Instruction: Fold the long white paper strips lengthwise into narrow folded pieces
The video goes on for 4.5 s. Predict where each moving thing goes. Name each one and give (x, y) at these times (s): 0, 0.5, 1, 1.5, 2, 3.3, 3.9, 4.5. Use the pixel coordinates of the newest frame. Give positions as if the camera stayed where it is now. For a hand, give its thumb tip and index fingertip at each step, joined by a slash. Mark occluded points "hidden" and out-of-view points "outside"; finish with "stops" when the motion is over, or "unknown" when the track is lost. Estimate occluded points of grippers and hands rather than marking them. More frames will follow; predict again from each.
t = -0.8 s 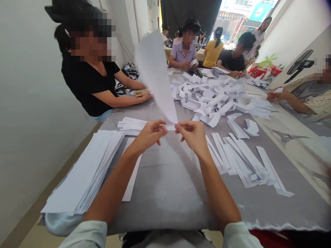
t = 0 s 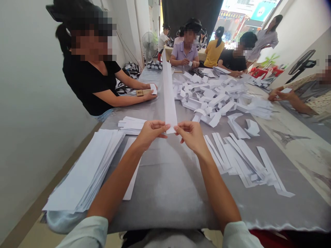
long white paper strip: (169, 96) (168, 101) (162, 98) (155, 99) (155, 101) (161, 113) (166, 119) (169, 128)

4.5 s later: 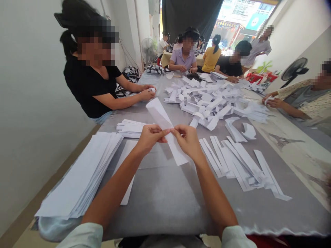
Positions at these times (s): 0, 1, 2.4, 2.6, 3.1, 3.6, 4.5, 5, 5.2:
long white paper strip: (168, 131) (173, 140) (172, 147) (173, 148) (172, 150) (172, 154) (172, 161) (171, 168) (174, 162)
left hand: (172, 130)/(169, 132) (173, 132)/(165, 136) (174, 133)/(164, 138) (173, 133)/(166, 137) (170, 130)/(162, 134) (168, 127)/(161, 131) (168, 125)/(164, 133) (172, 129)/(170, 132) (173, 129)/(171, 126)
right hand: (171, 129)/(169, 133) (172, 131)/(173, 137) (171, 131)/(172, 138) (171, 132)/(175, 140) (169, 133)/(175, 142) (168, 136)/(177, 144) (167, 133)/(172, 145) (172, 128)/(173, 136) (174, 127)/(177, 137)

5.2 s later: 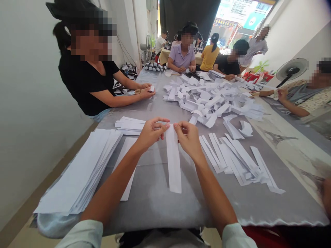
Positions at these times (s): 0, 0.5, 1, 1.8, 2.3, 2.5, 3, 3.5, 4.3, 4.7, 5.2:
long white paper strip: (173, 158) (169, 153) (169, 150) (172, 150) (174, 153) (174, 151) (166, 141) (158, 134) (163, 143) (169, 151) (167, 151)
left hand: (172, 125)/(170, 122) (179, 141)/(176, 127) (179, 140)/(173, 121) (166, 128)/(170, 120) (168, 125)/(166, 114) (169, 123)/(159, 109) (158, 111)/(152, 109) (142, 106)/(139, 105) (155, 114)/(148, 110) (168, 121)/(160, 119) (172, 125)/(168, 119)
right hand: (173, 123)/(176, 133) (175, 123)/(175, 130) (177, 120)/(176, 128) (175, 128)/(173, 125) (174, 129)/(167, 118) (174, 129)/(166, 116) (169, 135)/(164, 122) (179, 144)/(166, 132) (169, 134)/(163, 137) (167, 127)/(167, 132) (166, 127)/(172, 135)

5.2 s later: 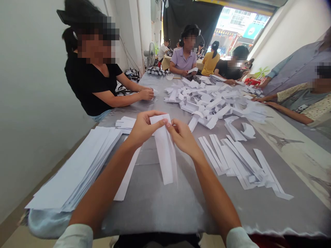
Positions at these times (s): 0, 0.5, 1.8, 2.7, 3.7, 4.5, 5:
long white paper strip: (165, 147) (164, 146) (163, 153) (164, 152) (171, 155) (167, 145) (165, 143)
left hand: (170, 120)/(168, 115) (169, 120)/(167, 115) (169, 124)/(163, 116) (168, 126)/(163, 115) (165, 116)/(159, 110) (169, 122)/(165, 119) (168, 119)/(163, 122)
right hand: (165, 123)/(171, 132) (165, 122)/(172, 133) (162, 125)/(168, 136) (163, 127)/(166, 137) (166, 130)/(170, 139) (168, 123)/(169, 132) (165, 124)/(168, 133)

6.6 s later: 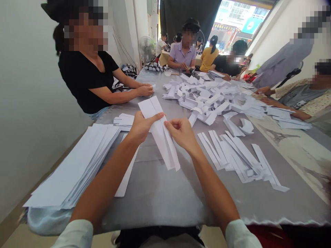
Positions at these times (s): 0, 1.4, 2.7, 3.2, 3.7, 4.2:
long white paper strip: (160, 133) (158, 126) (156, 131) (156, 133) (159, 123) (159, 121)
left hand: (167, 114)/(161, 113) (167, 118)/(162, 115) (162, 111)/(157, 110) (133, 92)/(133, 97) (168, 117)/(166, 117) (169, 120)/(166, 118)
right hand: (164, 122)/(165, 132) (164, 123)/(167, 132) (159, 127)/(163, 135) (161, 129)/(167, 138) (165, 121)/(166, 130) (163, 122)/(168, 132)

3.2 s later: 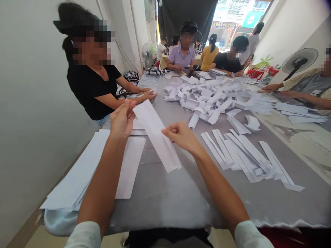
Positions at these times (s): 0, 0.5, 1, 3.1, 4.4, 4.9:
long white paper strip: (157, 134) (160, 125) (159, 123) (163, 122) (174, 150) (168, 140)
left hand: (133, 97)/(134, 102) (168, 118)/(166, 118) (169, 122)/(166, 120) (166, 118)/(165, 119) (173, 118)/(173, 118) (161, 112)/(158, 110)
right hand: (162, 131)/(168, 139) (165, 122)/(167, 131) (163, 124)/(169, 133) (167, 121)/(165, 123) (170, 120)/(166, 117) (168, 126)/(165, 120)

